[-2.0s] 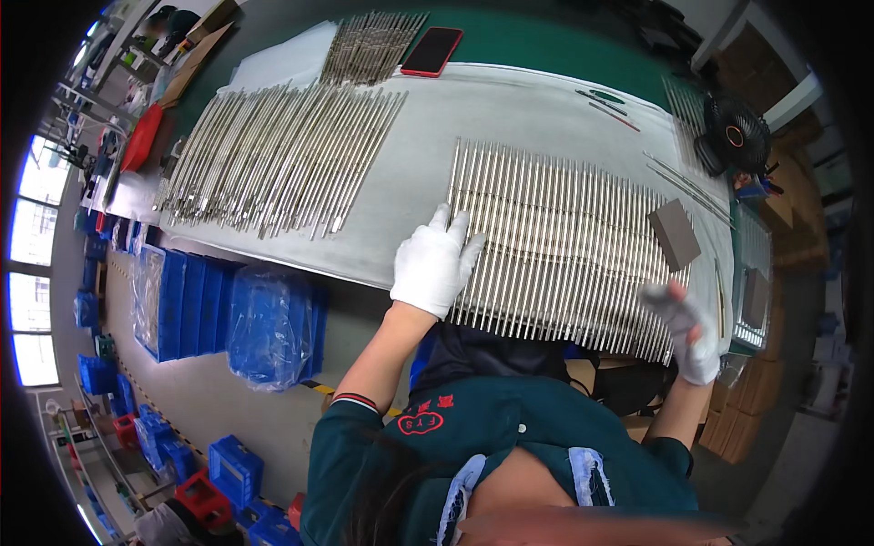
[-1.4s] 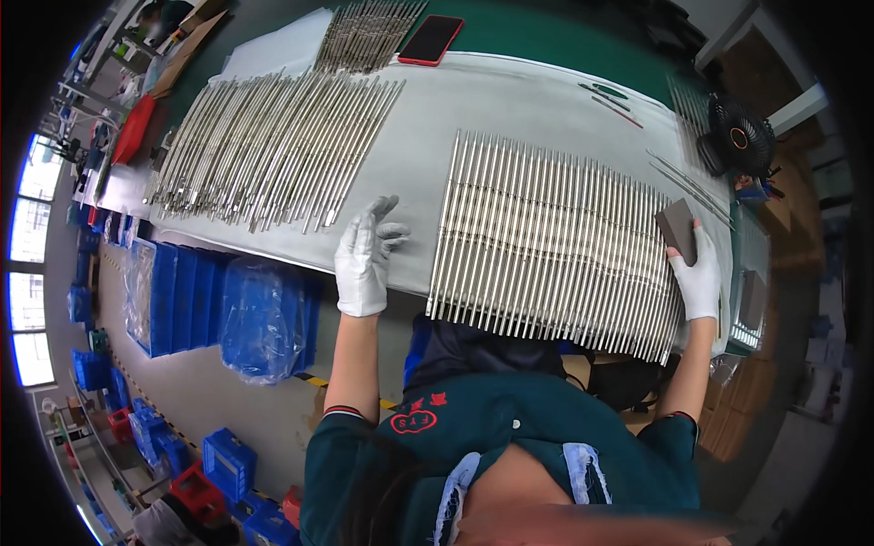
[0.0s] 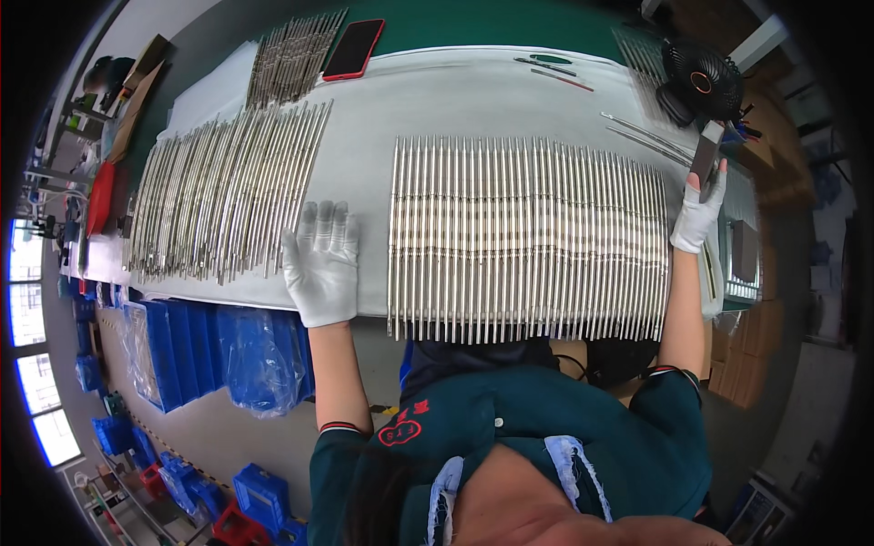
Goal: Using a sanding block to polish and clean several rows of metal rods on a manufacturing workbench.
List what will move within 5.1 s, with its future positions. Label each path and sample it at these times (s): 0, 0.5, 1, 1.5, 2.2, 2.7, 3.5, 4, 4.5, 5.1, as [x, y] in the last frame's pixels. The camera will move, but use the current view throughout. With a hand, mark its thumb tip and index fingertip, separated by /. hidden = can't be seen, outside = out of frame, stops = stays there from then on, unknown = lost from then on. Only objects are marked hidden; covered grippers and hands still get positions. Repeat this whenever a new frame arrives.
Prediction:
gray sanding block: [706, 153] [717, 158] [716, 159] [717, 156] [716, 157] [716, 156] [690, 150] [688, 148] [683, 148] [681, 146]
left hand: [280, 236]/[307, 206] [280, 235]/[303, 210] [283, 235]/[304, 213] [285, 236]/[305, 212] [283, 237]/[302, 213] [285, 238]/[304, 212] [288, 236]/[309, 209] [465, 338]/[450, 279] [465, 334]/[465, 283] [460, 327]/[471, 346]
right hand: [689, 171]/[720, 158] [701, 171]/[728, 164] [698, 171]/[727, 166] [697, 171]/[727, 165] [699, 170]/[725, 163] [699, 171]/[725, 163] [677, 171]/[704, 151] [676, 170]/[700, 150] [672, 165]/[694, 146] [670, 163]/[693, 144]

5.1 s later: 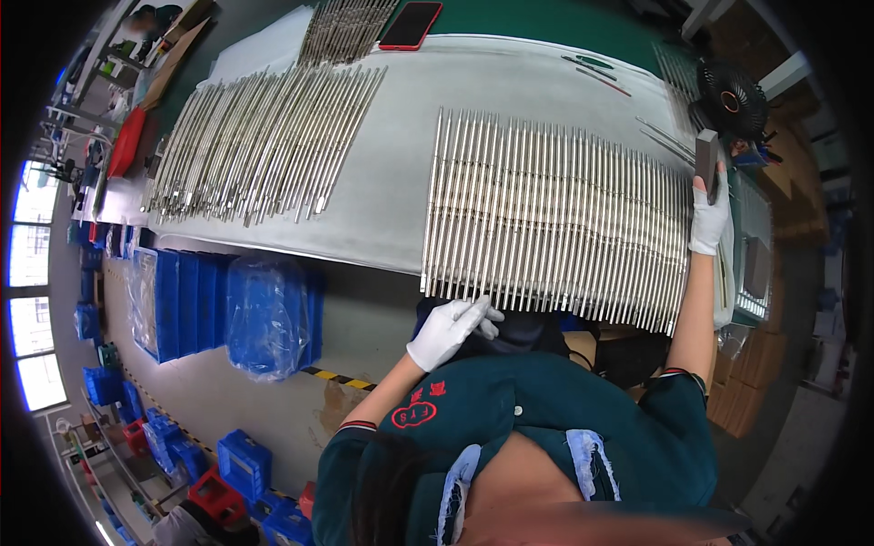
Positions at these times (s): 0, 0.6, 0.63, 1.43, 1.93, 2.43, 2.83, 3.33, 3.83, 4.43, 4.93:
gray sanding block: [706, 161] [706, 157] [700, 156] [588, 180] [520, 213] [576, 198] [512, 221] [584, 192] [534, 211] [568, 227] [541, 242]
thin metal rod: [493, 212] [494, 247] [494, 247] [499, 228] [502, 251] [509, 234] [504, 261] [516, 237] [510, 242] stops
left hand: [482, 301]/[490, 323] [482, 356]/[468, 358] [483, 356]/[468, 358] [486, 311]/[503, 328] [485, 308]/[499, 329] [489, 307]/[502, 330] [488, 307]/[505, 329] [493, 308]/[507, 324] [493, 311]/[508, 325] [485, 306]/[508, 324] [481, 303]/[509, 319]
right hand: [694, 176]/[717, 161] [691, 174]/[714, 158] [687, 174]/[710, 155] [595, 212]/[598, 166] [542, 232]/[516, 223] [592, 232]/[563, 212] [531, 244]/[509, 231] [594, 230]/[567, 205] [551, 242]/[519, 224] [590, 266]/[565, 236] [560, 279]/[540, 252]

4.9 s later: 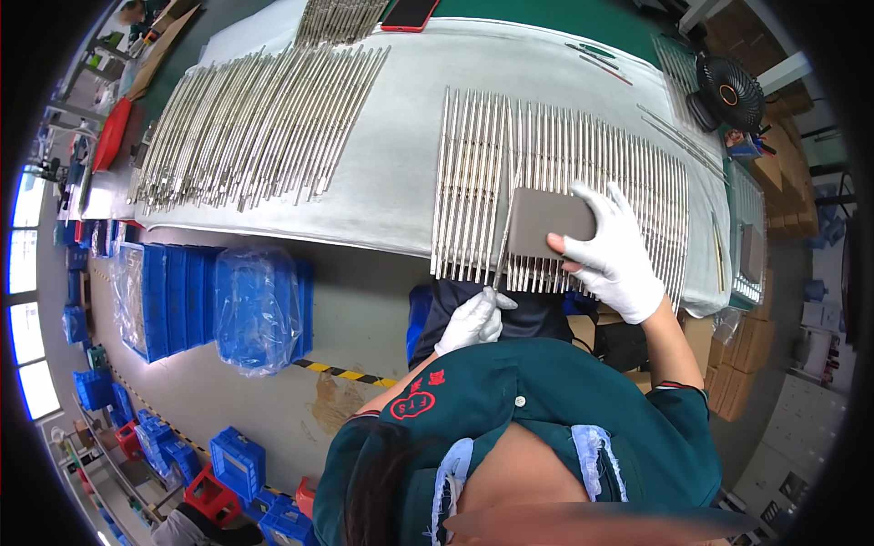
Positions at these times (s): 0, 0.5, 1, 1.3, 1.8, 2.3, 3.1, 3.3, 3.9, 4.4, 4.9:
gray sanding block: [549, 224] [517, 213] [654, 170] [697, 148] [700, 151] [699, 154] [704, 156] stops
thin metal rod: [508, 225] [502, 257] [503, 242] [412, 160] [425, 179] [425, 185] [437, 181] stops
left hand: [485, 288]/[512, 304] [490, 291]/[510, 301] [456, 303]/[476, 322] [404, 212]/[411, 215] [425, 203]/[405, 183] [457, 169]/[413, 148] [465, 287]/[445, 211] [485, 303]/[472, 215] [498, 304]/[496, 214] [473, 295]/[451, 200] [460, 300]/[448, 205]
right hand: [567, 262]/[549, 234] [539, 243]/[512, 228] [648, 210]/[662, 170] [687, 176]/[704, 153] [687, 176]/[706, 156] [690, 176]/[707, 159] stops

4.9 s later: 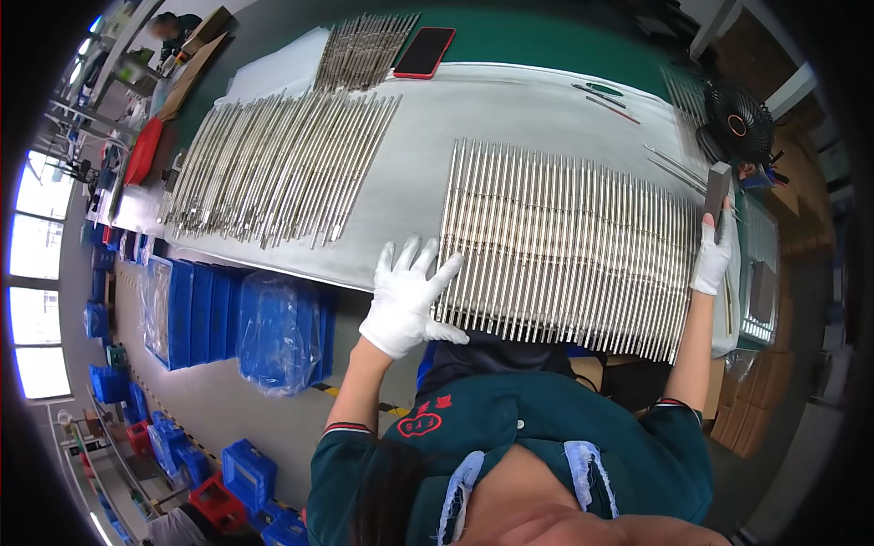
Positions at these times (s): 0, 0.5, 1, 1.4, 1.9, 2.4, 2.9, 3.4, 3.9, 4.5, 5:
gray sanding block: [717, 192] [718, 192] [716, 192] [714, 191] [701, 187] [693, 186] [696, 186] [689, 184] [603, 184] [688, 167] [693, 172]
left hand: [463, 342]/[455, 252] [467, 340]/[460, 253] [491, 346]/[483, 256] [490, 341]/[484, 256] [479, 343]/[477, 258] [493, 340]/[488, 256] [556, 337]/[578, 283] [570, 356]/[587, 307] [578, 360]/[587, 313] [574, 359]/[586, 310] [564, 348]/[585, 298]
right hand: [707, 213]/[723, 196] [710, 214]/[726, 196] [708, 215]/[725, 197] [702, 212]/[720, 195] [692, 211]/[710, 190] [685, 211]/[703, 188] [688, 212]/[705, 189] [678, 213]/[695, 185] [614, 215]/[595, 188] [678, 199]/[692, 172] [684, 199]/[701, 175]

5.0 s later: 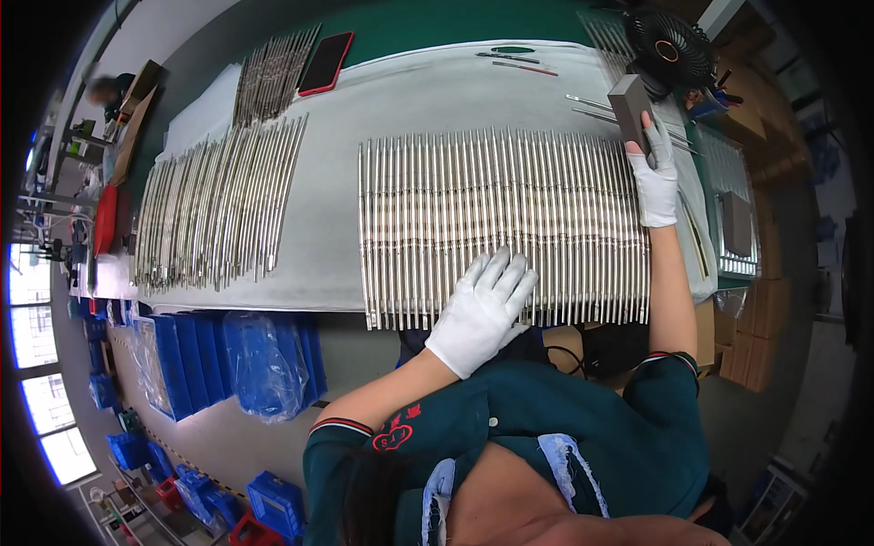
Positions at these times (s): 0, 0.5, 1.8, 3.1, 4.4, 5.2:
gray sanding block: [631, 112] [624, 114] [532, 148] [622, 100] [626, 108] [646, 106]
thin metal rod: [361, 236] [361, 236] [361, 236] [361, 236] [361, 236] [364, 201]
left hand: [523, 326]/[532, 271] [518, 322]/[532, 280] [534, 343]/[530, 296] [532, 332]/[536, 291] [543, 330]/[550, 264] [422, 250]/[372, 203]
right hand: [626, 143]/[640, 113] [621, 144]/[635, 114] [549, 175]/[523, 151] [618, 135]/[630, 100] [621, 139]/[648, 107] [638, 136]/[660, 110]

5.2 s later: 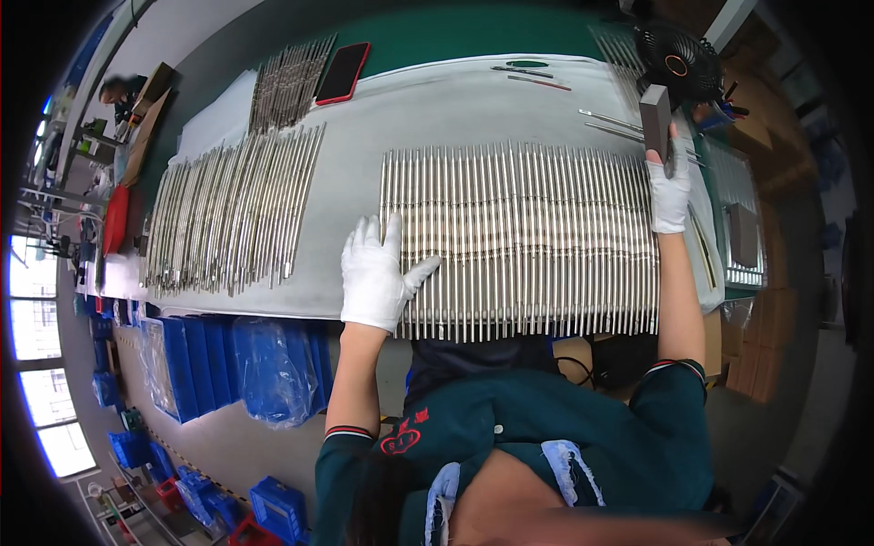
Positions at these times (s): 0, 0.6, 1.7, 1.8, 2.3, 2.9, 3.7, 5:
gray sanding block: [655, 120] [639, 125] [540, 164] [533, 164] [576, 164] [540, 155] [594, 146] [638, 136]
thin metal rod: [382, 212] [382, 210] [379, 245] stops
left hand: [437, 261]/[389, 214] [433, 255]/[395, 214] [564, 356]/[574, 293] [564, 356]/[573, 294] [567, 355]/[570, 297] [569, 356]/[570, 295] [570, 353]/[570, 293] [555, 343]/[564, 274]
right hand: [647, 150]/[669, 124] [633, 157]/[655, 124] [561, 193]/[538, 171] [560, 192]/[537, 170] [587, 191]/[565, 166] [567, 183]/[545, 157] [607, 172]/[593, 142] [633, 166]/[653, 134]

